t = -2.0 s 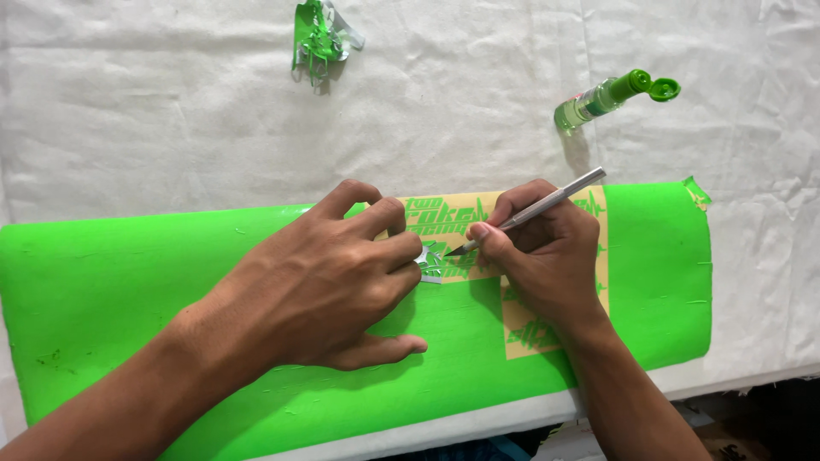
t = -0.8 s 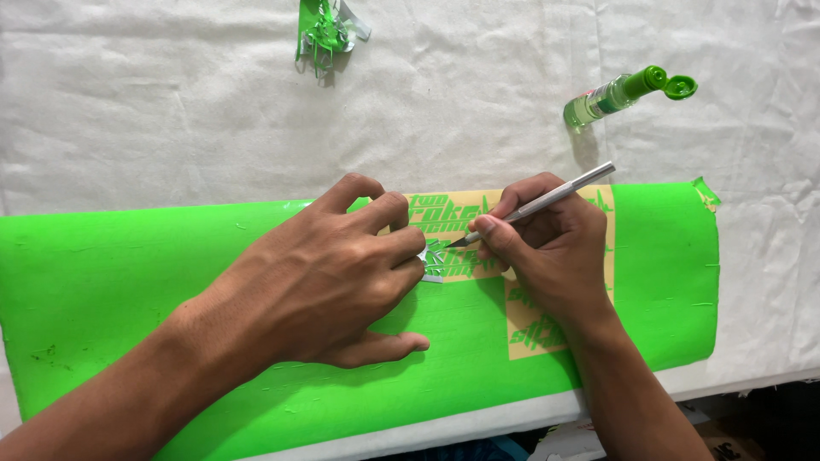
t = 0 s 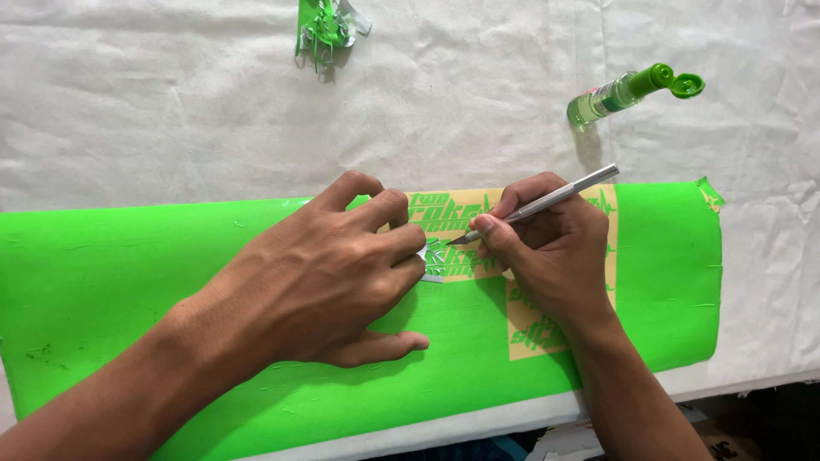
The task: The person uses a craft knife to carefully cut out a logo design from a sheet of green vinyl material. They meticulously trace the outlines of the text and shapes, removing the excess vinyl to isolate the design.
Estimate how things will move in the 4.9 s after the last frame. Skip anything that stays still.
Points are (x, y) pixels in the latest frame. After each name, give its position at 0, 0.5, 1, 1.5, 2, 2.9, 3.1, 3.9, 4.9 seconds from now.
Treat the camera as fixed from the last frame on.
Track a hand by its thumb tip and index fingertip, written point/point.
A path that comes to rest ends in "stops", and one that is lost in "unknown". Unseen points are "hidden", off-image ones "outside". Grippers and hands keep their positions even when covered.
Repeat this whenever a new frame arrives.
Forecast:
left hand: (428, 348)/(381, 278) (428, 348)/(381, 279) (428, 347)/(383, 278) (427, 346)/(381, 280) (428, 346)/(382, 279) (428, 346)/(383, 276) (428, 345)/(382, 276) (429, 343)/(380, 276) (424, 334)/(368, 268)

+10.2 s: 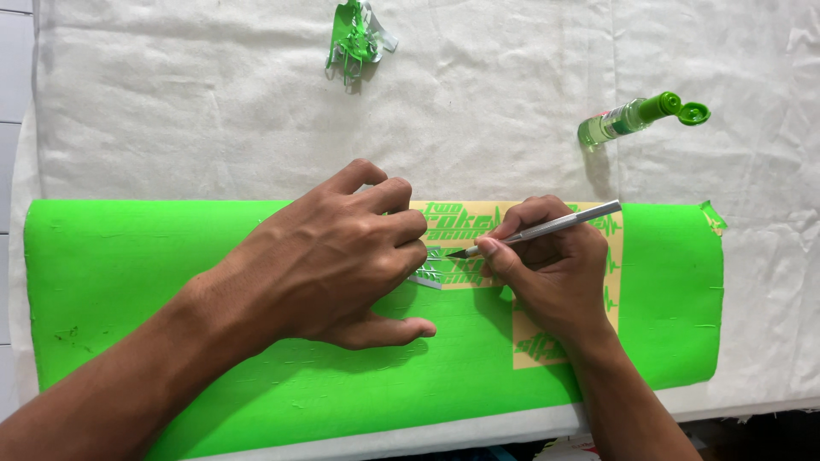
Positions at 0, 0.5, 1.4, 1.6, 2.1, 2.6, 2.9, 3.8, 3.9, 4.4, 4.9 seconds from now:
silver craft knife: (538, 229) (559, 232) (534, 231) (533, 234) (518, 250) (513, 249) (546, 222) (535, 216) stops
strip of excess green vinyl: (429, 268) (426, 269) (422, 272) (425, 272) (425, 272) (422, 273) (420, 267) (417, 265) (415, 266) (409, 264) (424, 265)
left hand: (438, 336)/(383, 267) (435, 337)/(378, 269) (433, 333)/(378, 265) (434, 333)/(379, 264) (434, 334)/(378, 265) (432, 338)/(376, 266) (431, 331)/(380, 262) (428, 326)/(371, 259) (429, 326)/(371, 258) (429, 317)/(367, 245) (432, 331)/(389, 261)
right hand: (481, 241)/(505, 237) (495, 236)/(521, 239) (477, 246)/(500, 241) (476, 252)/(501, 246) (458, 262)/(474, 255) (461, 259)/(471, 252) (493, 233)/(517, 230) (477, 225)/(500, 226) stops

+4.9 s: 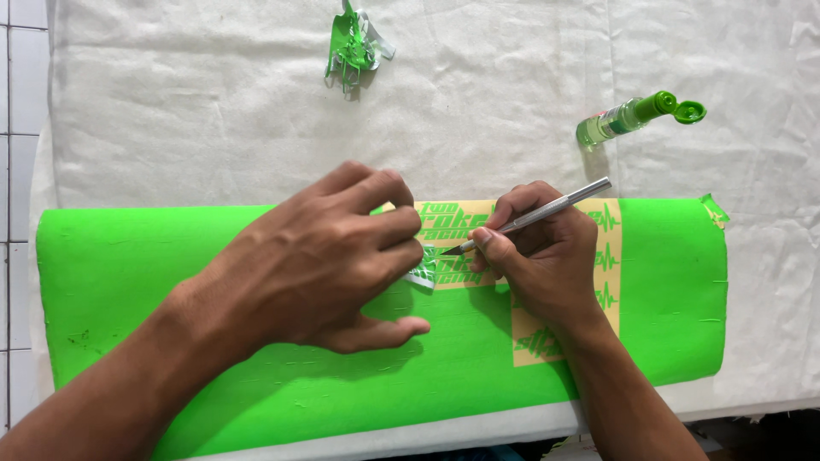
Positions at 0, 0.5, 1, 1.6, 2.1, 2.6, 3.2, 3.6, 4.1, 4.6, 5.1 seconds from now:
silver craft knife: (530, 216) (530, 217) (531, 217) (537, 214) (534, 217) (534, 231) (518, 233) stops
strip of excess green vinyl: (422, 266) (426, 276) (435, 274) (435, 282) (411, 272) (392, 258) (387, 252) (386, 251) stops
left hand: (431, 331)/(388, 263) (430, 343)/(384, 298) (441, 360)/(394, 309) (451, 352)/(397, 292) (437, 310)/(374, 274) (428, 277)/(360, 254) (425, 270)/(353, 246) (426, 272)/(354, 244) (425, 271)/(353, 243) (424, 262)/(351, 242) (426, 261)/(352, 240)
right hand: (473, 229)/(495, 226) (472, 229)/(496, 226) (473, 229)/(497, 226) (479, 225)/(502, 224) (476, 229)/(500, 227) (471, 240)/(494, 238) (462, 252)/(484, 250) (459, 251)/(479, 251) (456, 253)/(478, 252) (459, 252)/(481, 250) (454, 254)/(474, 253)

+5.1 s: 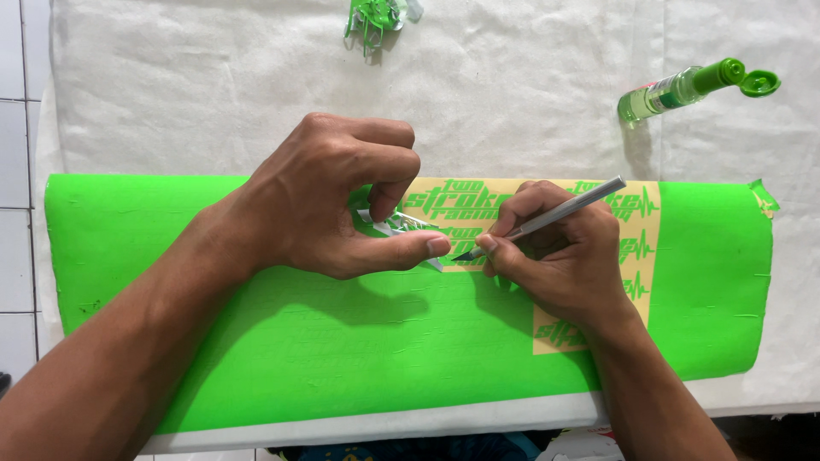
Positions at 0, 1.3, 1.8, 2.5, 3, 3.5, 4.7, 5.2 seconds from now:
silver craft knife: (543, 219) (545, 220) (558, 211) (539, 226) (543, 224) (539, 228) (563, 207) (546, 205)
strip of excess green vinyl: (402, 225) (420, 247) (422, 249) (423, 249) (424, 251) (424, 250) (411, 237) (410, 238)
left hand: (450, 242)/(370, 217) (441, 220)/(369, 208) (441, 223)/(368, 211) (444, 227)/(368, 211) (442, 227)/(366, 211) (444, 228)/(368, 210) (439, 167)/(370, 196) (440, 172)/(376, 198)
right hand: (477, 236)/(499, 235) (478, 238)/(501, 238) (485, 234)/(513, 230) (473, 243)/(496, 243) (475, 242)/(498, 239) (471, 244)/(494, 244) (490, 217)/(520, 215) (476, 214)/(503, 212)

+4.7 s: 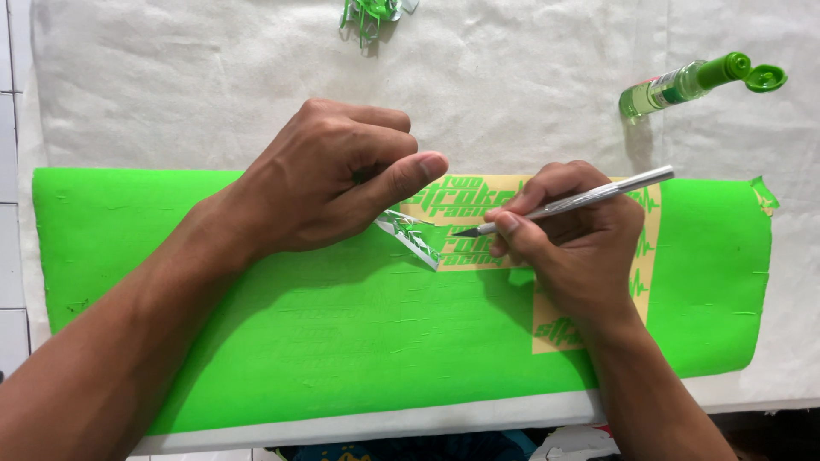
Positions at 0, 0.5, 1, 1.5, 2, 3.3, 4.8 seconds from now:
silver craft knife: (566, 204) (549, 201) (545, 207) (553, 200) (549, 199) (549, 208) (541, 213)
strip of excess green vinyl: (410, 234) (410, 236) (409, 235) (408, 234) (407, 233) (400, 230) (373, 223)
left hand: (439, 163)/(368, 192) (440, 167)/(374, 194) (436, 156)/(364, 188) (435, 154)/(366, 186) (436, 155)/(367, 187) (429, 141)/(351, 172) (392, 92)/(342, 173)
right hand: (491, 214)/(522, 212) (477, 211)/(504, 209) (481, 221)/(498, 211) (484, 211)/(508, 209) (480, 211)/(502, 209) (481, 217)/(504, 213) (471, 229)/(495, 222)

